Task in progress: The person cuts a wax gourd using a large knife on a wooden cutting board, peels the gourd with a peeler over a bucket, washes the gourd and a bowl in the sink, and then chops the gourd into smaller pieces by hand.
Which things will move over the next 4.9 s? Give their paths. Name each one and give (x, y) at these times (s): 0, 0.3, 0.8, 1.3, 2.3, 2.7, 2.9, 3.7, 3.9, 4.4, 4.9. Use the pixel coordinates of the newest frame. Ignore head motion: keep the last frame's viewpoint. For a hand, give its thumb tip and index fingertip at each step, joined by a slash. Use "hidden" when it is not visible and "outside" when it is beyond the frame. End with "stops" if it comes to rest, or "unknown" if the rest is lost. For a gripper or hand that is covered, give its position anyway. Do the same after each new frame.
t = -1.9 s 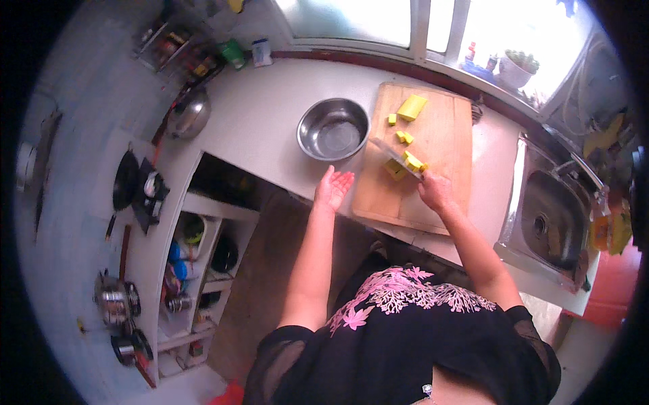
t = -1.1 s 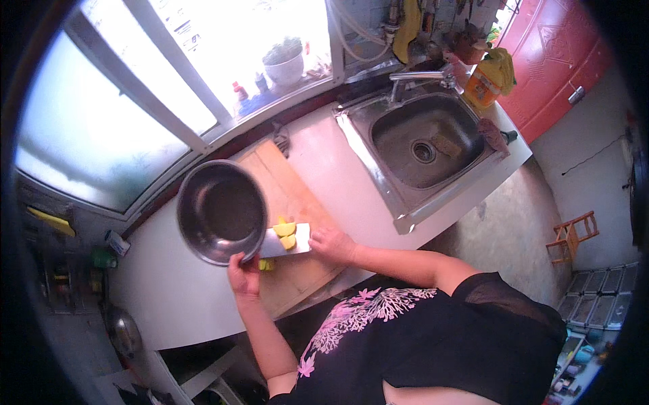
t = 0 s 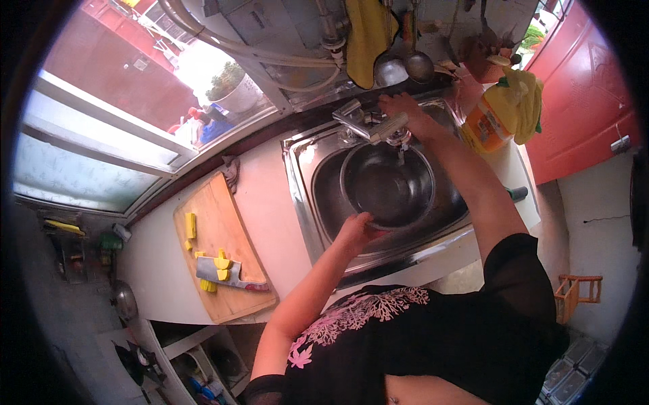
stainless steel bowl: (387, 185) (378, 166) (401, 199) (362, 198) (173, 261) (181, 282) stops
large cleaver with dark handle: (225, 272) (225, 272) (225, 272) (225, 272) (225, 272) (220, 261) (194, 270) (179, 307) (196, 290) (236, 264) (207, 264)
bunch of cut gourd pieces: (221, 265) (221, 265) (221, 265) (221, 265) (221, 265) (226, 255) (199, 261) (187, 277) (185, 280) (180, 287) (180, 287)
left hand: (368, 215)/(374, 216) (365, 199)/(370, 199) (377, 225)/(383, 227) (344, 219)/(332, 192) (201, 277)/(203, 274) (199, 291)/(204, 288) (193, 298)/(204, 295) (172, 272)/(167, 268) (188, 249)/(183, 241) (228, 251)/(207, 233) (226, 247)/(209, 233)
right hand: (386, 115)/(382, 108) (429, 107)/(425, 101) (393, 110)/(387, 102) (439, 154)/(432, 147) (276, 271)/(274, 256) (265, 267)/(264, 258) (236, 267)/(231, 261) (207, 295)/(205, 290) (233, 292)/(235, 287) (271, 273)/(275, 279) (237, 271)/(241, 277)

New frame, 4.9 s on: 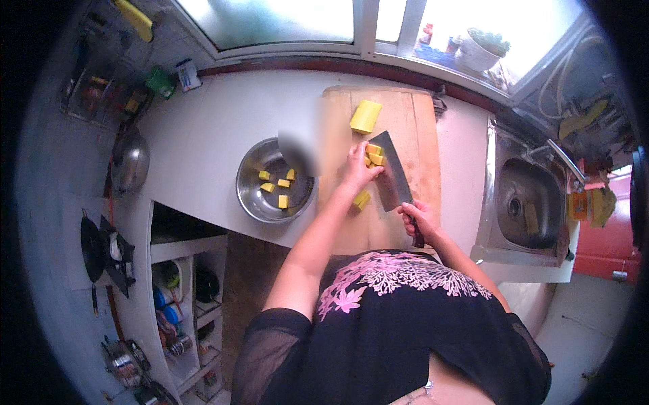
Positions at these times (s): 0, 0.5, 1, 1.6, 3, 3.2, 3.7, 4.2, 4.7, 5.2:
large cleaver with dark handle: (393, 177) (320, 177) (406, 156) (384, 191) (376, 195) (365, 192) (358, 187) (331, 171) (318, 175) (422, 169)
left hand: (381, 169)/(368, 141) (284, 183)/(266, 170) (367, 205)/(355, 186) (372, 205)/(368, 189) (370, 207)/(364, 195) (367, 208)/(361, 198) (375, 207)/(362, 193) (361, 203)/(351, 188) (323, 173)/(302, 151) (366, 185)/(353, 166)
right hand: (405, 204)/(401, 212) (349, 200)/(358, 208) (415, 192)/(416, 198) (407, 217)/(411, 220) (404, 222)/(406, 224) (396, 220)/(396, 221) (386, 210)/(390, 212) (374, 192)/(378, 182) (348, 185)/(344, 174) (439, 198)/(438, 200)

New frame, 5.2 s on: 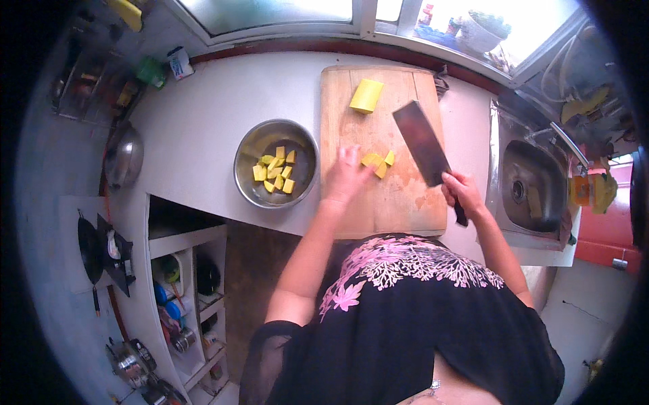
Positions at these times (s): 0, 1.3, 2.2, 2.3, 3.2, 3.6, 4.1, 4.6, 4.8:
large cleaver with dark handle: (425, 148) (430, 148) (393, 167) (393, 167) (390, 159) (384, 168) (378, 176) (379, 176) (370, 172)
large yellow-green gourd chunk: (366, 95) (364, 92) (384, 166) stops
left hand: (366, 167)/(352, 148) (371, 116)/(359, 94) (358, 142)/(358, 130) (355, 141)/(358, 129) (366, 106)/(362, 96) (358, 118)/(357, 110) (355, 126)/(357, 117) (366, 156)/(364, 152) (403, 173)/(385, 174)
right hand: (442, 178)/(441, 180) (443, 181)/(440, 188) (426, 189)/(429, 190) (426, 189)/(429, 191) (416, 181)/(422, 184) (413, 193)/(419, 197) (410, 203)/(410, 205) (409, 197)/(408, 196) (409, 199)/(404, 194)

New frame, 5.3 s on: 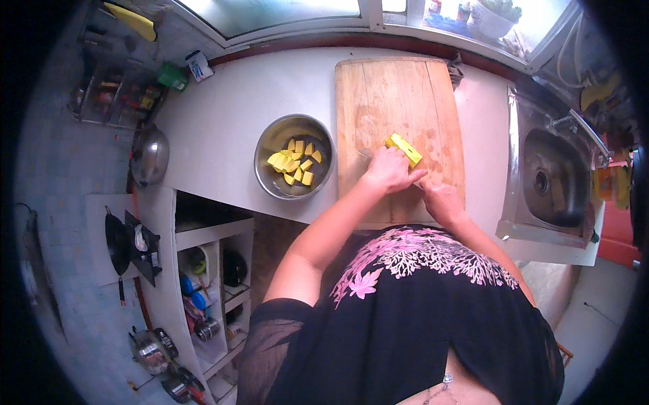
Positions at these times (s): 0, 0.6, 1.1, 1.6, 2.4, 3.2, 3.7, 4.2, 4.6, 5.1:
large cleaver with dark handle: (394, 171) (427, 146) (429, 151) (421, 154) (408, 150) (398, 153) (390, 136) (364, 130) (404, 132) (404, 149)
large yellow-green gourd chunk: (403, 153) (408, 159) (409, 154) (410, 154) (405, 161) (400, 168) (405, 167) (397, 172) (369, 160) (316, 145)
left hand: (421, 171)/(401, 165) (396, 163)/(408, 144) (410, 170)/(398, 150) (407, 170)/(408, 151) (404, 175)/(403, 155) (398, 178)/(395, 162) (407, 182)/(401, 159) (400, 181)/(392, 163) (350, 166)/(371, 144) (300, 150)/(314, 126)
right hand: (428, 193)/(425, 188) (440, 178)/(440, 182) (451, 176)/(454, 180) (448, 185)/(451, 188) (433, 177)/(436, 182) (423, 182)/(424, 185) (415, 165)/(419, 167) (402, 157)/(409, 157) (430, 167)/(433, 165) (435, 180)/(436, 172)

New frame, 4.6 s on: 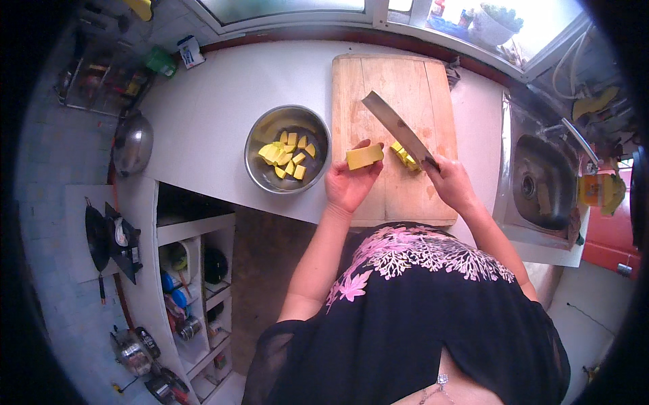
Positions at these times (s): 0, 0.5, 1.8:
large cleaver with dark handle: (401, 130) (399, 147) (397, 141)
large yellow-green gourd chunk: (364, 156) (311, 138) hidden
left hand: (345, 162)/(366, 140) (294, 143)/(309, 118) (383, 132)/(368, 117)
right hand: (426, 165)/(428, 164) (430, 179)/(431, 170) (414, 163)/(414, 172)

